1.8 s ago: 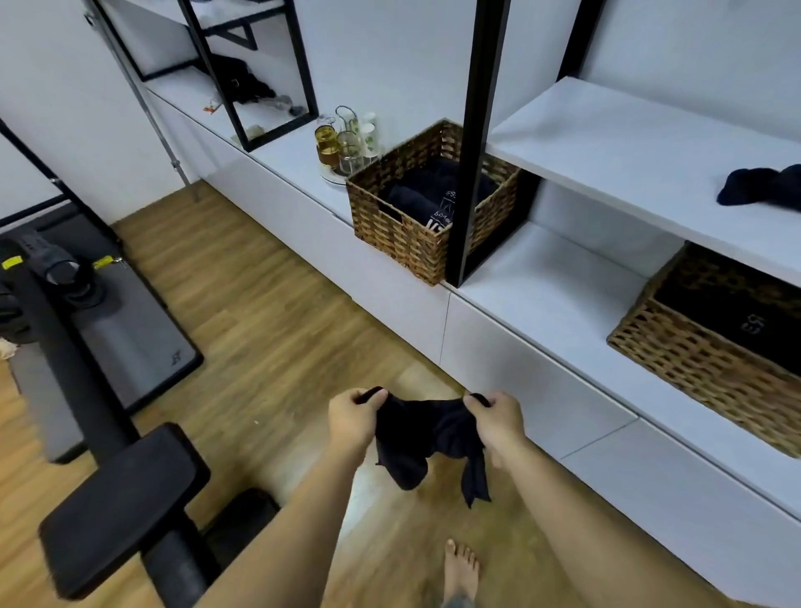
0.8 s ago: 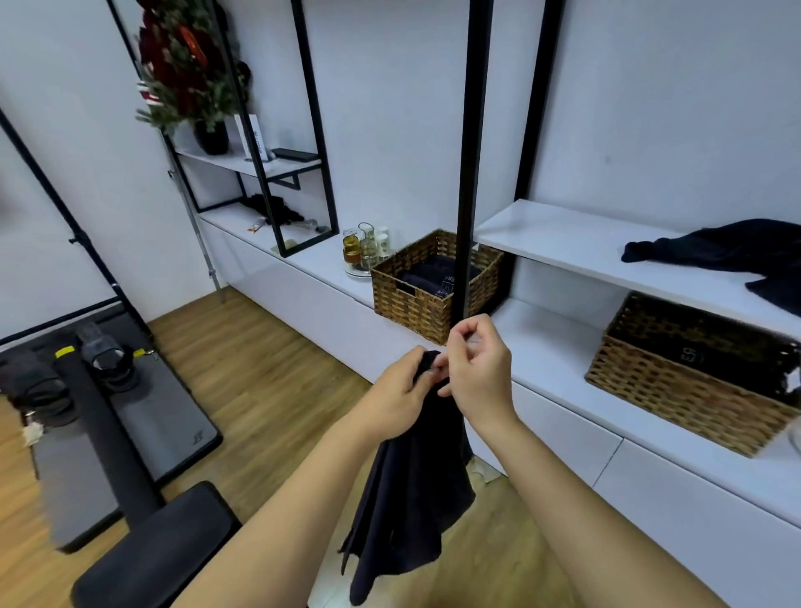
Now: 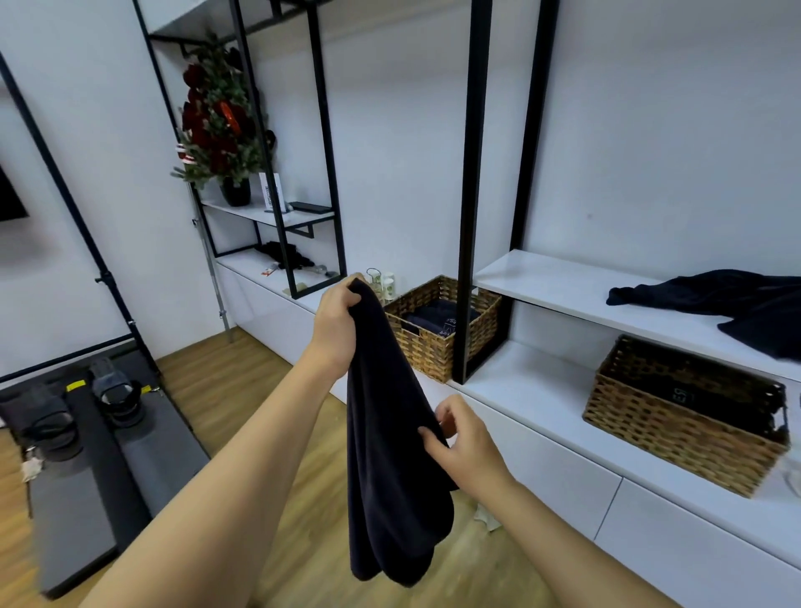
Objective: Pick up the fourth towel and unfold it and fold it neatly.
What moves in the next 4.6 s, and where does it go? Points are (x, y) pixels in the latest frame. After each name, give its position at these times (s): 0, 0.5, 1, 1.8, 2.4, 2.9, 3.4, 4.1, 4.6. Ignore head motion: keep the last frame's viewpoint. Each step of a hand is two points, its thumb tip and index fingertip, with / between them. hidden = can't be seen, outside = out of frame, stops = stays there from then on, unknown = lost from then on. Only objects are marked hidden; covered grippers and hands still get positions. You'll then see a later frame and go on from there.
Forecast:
dark navy towel with white logo: (393, 449) (362, 449) (421, 385) (552, 220) (573, 255) (566, 290) (563, 302) stops
left hand: (356, 302)/(365, 305) (326, 294)/(342, 294) (304, 257)/(297, 266) (466, 125)/(469, 123) (524, 225)/(522, 228) (529, 239)/(528, 239) (529, 249)/(526, 248) (551, 254)/(550, 257) (546, 262)/(550, 264)
right hand: (419, 433)/(436, 429) (407, 499)/(407, 497) (546, 278)/(554, 268) (706, 138)/(702, 131) (641, 244)/(642, 247) (638, 256)/(639, 263) (628, 269)/(632, 270) (595, 269)/(605, 271) (600, 273)/(600, 270)

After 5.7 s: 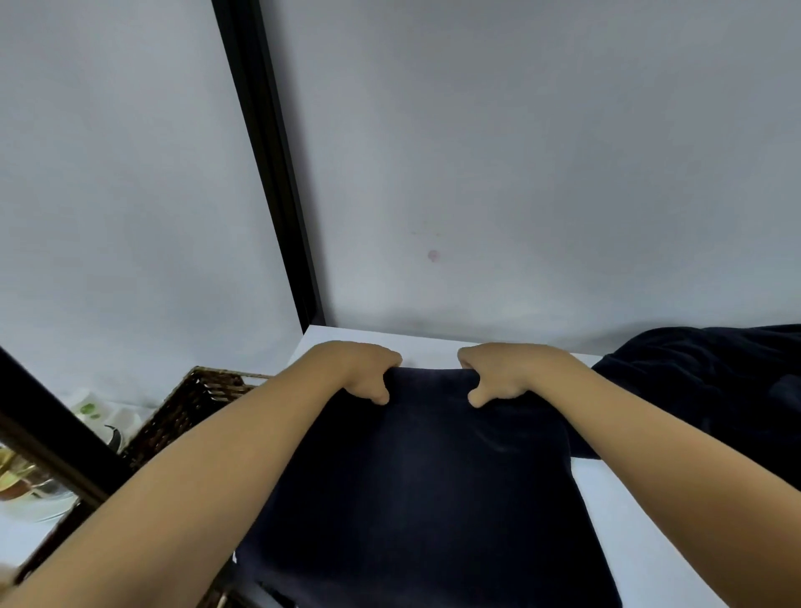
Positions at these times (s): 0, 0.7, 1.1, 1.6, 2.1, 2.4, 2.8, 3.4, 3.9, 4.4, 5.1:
dark navy towel with white logo: (432, 489) (426, 483) (419, 489) (421, 481) (416, 495) (416, 500) (417, 492) (423, 499) (426, 483) (429, 473) (434, 459)
left hand: (382, 396)/(385, 378) (388, 374)/(399, 350) (382, 396)/(379, 367) (381, 389)/(382, 342) (379, 410)/(383, 371) (383, 419)/(381, 385) (383, 406)/(393, 353) (394, 433)/(386, 392) (402, 413)/(396, 379) (402, 398)/(402, 365) (398, 402)/(389, 364)
right hand: (473, 399)/(481, 381) (450, 383)/(442, 354) (455, 410)/(463, 387) (440, 396)/(446, 340) (446, 423)/(446, 381) (447, 433)/(441, 390) (444, 408)/(438, 348) (448, 433)/(454, 405) (449, 421)/(466, 387) (448, 405)/(460, 358) (441, 405)/(448, 358)

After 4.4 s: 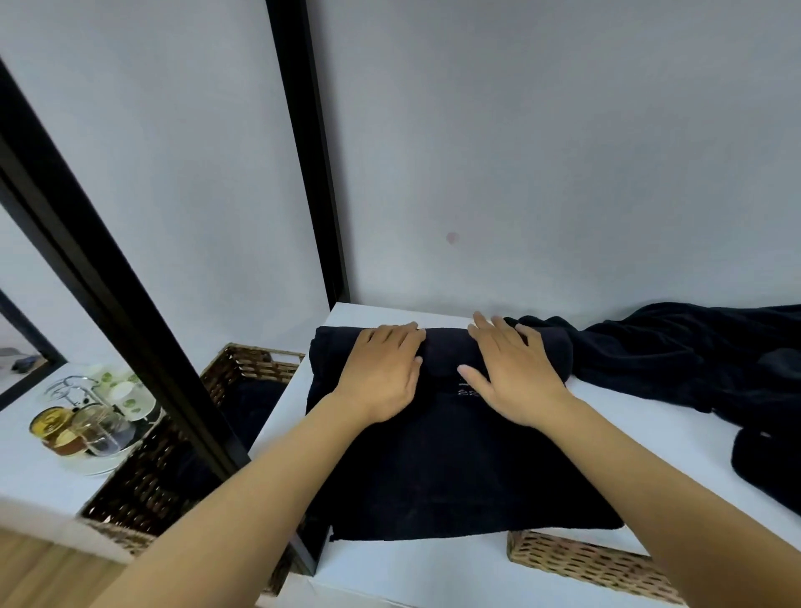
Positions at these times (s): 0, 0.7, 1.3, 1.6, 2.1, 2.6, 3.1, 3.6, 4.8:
dark navy towel with white logo: (444, 426) (449, 416) (445, 407) (446, 401) (450, 368) (457, 364) (459, 388) (459, 454) (397, 556)
left hand: (421, 359)/(421, 332) (417, 365)/(410, 333) (422, 372)/(410, 333) (429, 372)/(413, 340) (430, 379)/(413, 343) (446, 377)/(435, 336) (431, 414)/(418, 363) (395, 488)/(388, 413) (271, 582)/(251, 500)
right hand: (462, 367)/(473, 329) (456, 369)/(463, 330) (461, 380)/(464, 338) (455, 379)/(463, 334) (464, 379)/(478, 334) (471, 393)/(482, 337) (479, 426)/(499, 369) (530, 513)/(540, 439) (521, 600)/(576, 528)

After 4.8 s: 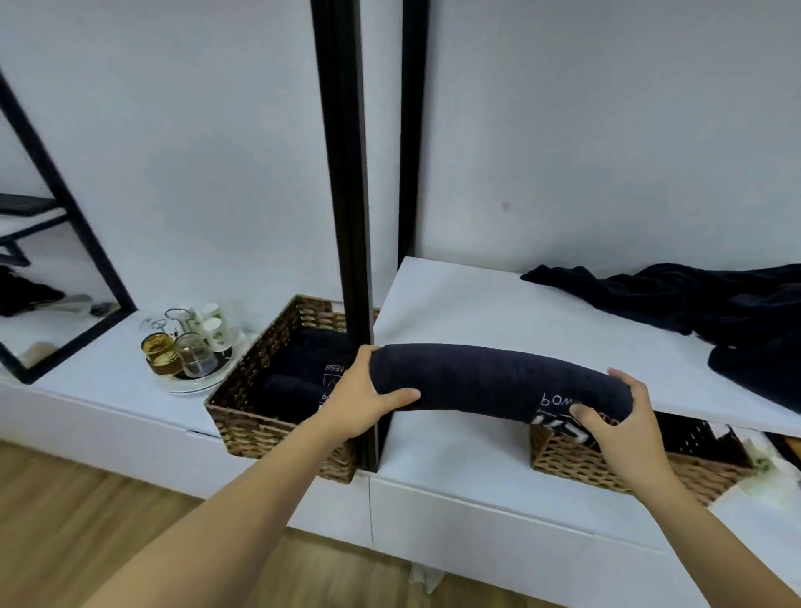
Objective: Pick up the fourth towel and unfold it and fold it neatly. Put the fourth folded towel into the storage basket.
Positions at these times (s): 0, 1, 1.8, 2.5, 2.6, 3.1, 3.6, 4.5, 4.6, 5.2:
dark navy towel with white logo: (494, 382) (223, 374) (256, 375) (272, 396) (275, 399) (280, 409) (276, 413) stops
left hand: (417, 391)/(392, 352) (208, 361)/(190, 356) (257, 371)/(231, 361) (249, 395)/(267, 393) (248, 400)/(269, 396) (253, 408)/(270, 405) (252, 406)/(268, 404) (266, 409)/(288, 377) (270, 399)/(290, 369) (234, 442)/(269, 403)
right hand: (573, 406)/(608, 370) (289, 390)/(332, 379) (314, 401)/(344, 399) (333, 430)/(342, 414) (337, 433)/(340, 414) (339, 432)/(338, 430) (338, 433)/(337, 433) (318, 432)/(339, 403) (303, 416)/(328, 393) (252, 448)/(293, 423)

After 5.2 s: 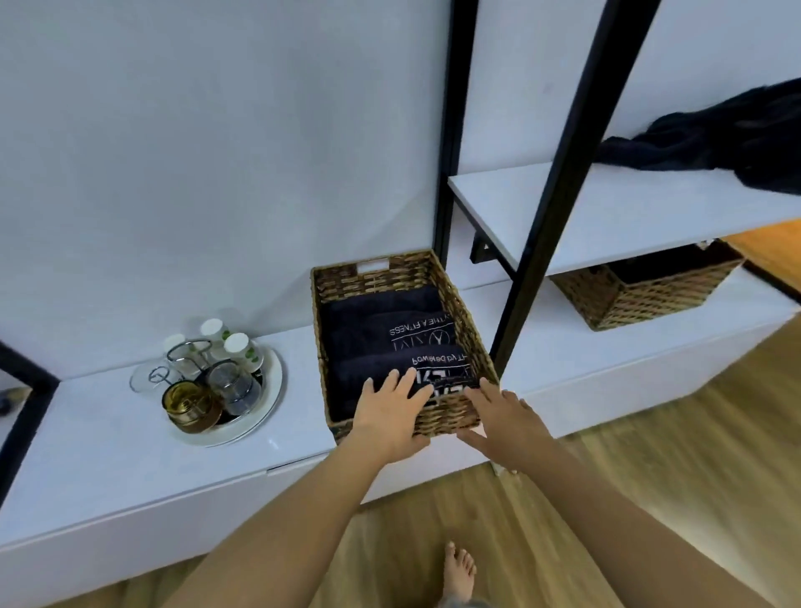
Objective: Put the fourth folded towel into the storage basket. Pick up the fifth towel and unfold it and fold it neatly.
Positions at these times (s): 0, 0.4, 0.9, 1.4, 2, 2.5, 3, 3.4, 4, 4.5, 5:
dark navy towel with white embroidery: (695, 140) (695, 140) (695, 140) (695, 140) (695, 140) (744, 146) (786, 39) (618, 180) (665, 83) (608, 191) (606, 184)
crumpled dark navy towel: (776, 157) (776, 157) (776, 157) (776, 157) (776, 157) (776, 157) (776, 157) (776, 157) (776, 157) (776, 157) outside
left hand: (431, 434)/(431, 380) (618, 380)/(626, 323) (776, 241)/(770, 187) outside/(795, 123) outside outside outside (614, 141)/(601, 157) (649, 2)/(642, 9) (614, 173)/(587, 184) (757, 144)/(754, 121)
right hand: (458, 428)/(467, 386) (637, 378)/(654, 334) outside outside outside outside outside (680, 158)/(662, 154) outside (791, 115)/(742, 122) outside/(800, 134)

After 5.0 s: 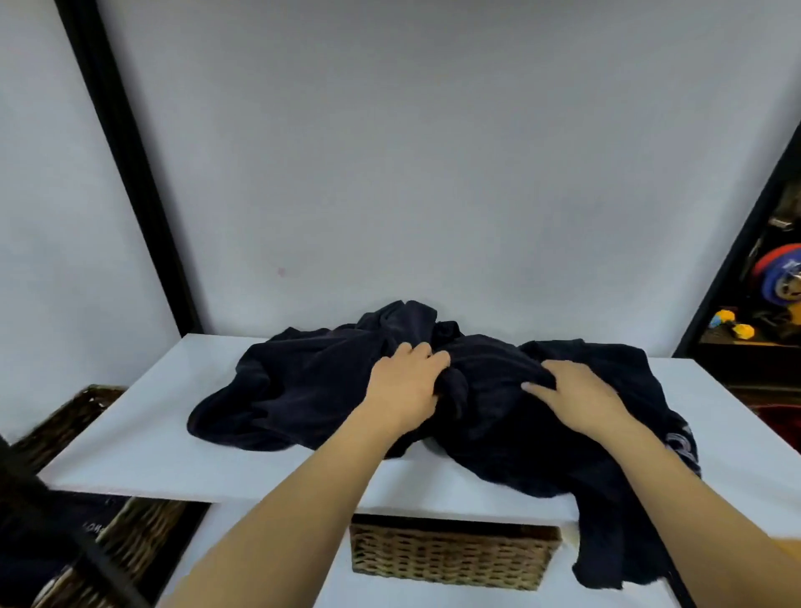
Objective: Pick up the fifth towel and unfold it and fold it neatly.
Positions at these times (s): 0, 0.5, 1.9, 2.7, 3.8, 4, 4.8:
dark navy towel with white embroidery: (338, 382) (375, 382) (368, 291) (308, 427) (259, 524) outside outside
crumpled dark navy towel: (588, 432) (597, 405) (519, 398) (519, 398) (519, 398) hidden hidden
left hand: (436, 391)/(442, 360) (345, 353)/(288, 324) (122, 184)/(151, 224) (82, 440)/(96, 438) outside unknown
right hand: (518, 379)/(538, 389) (526, 335)/(549, 301) (457, 257)/(450, 264) (346, 362)/(385, 348) (250, 584)/(251, 569) outside outside

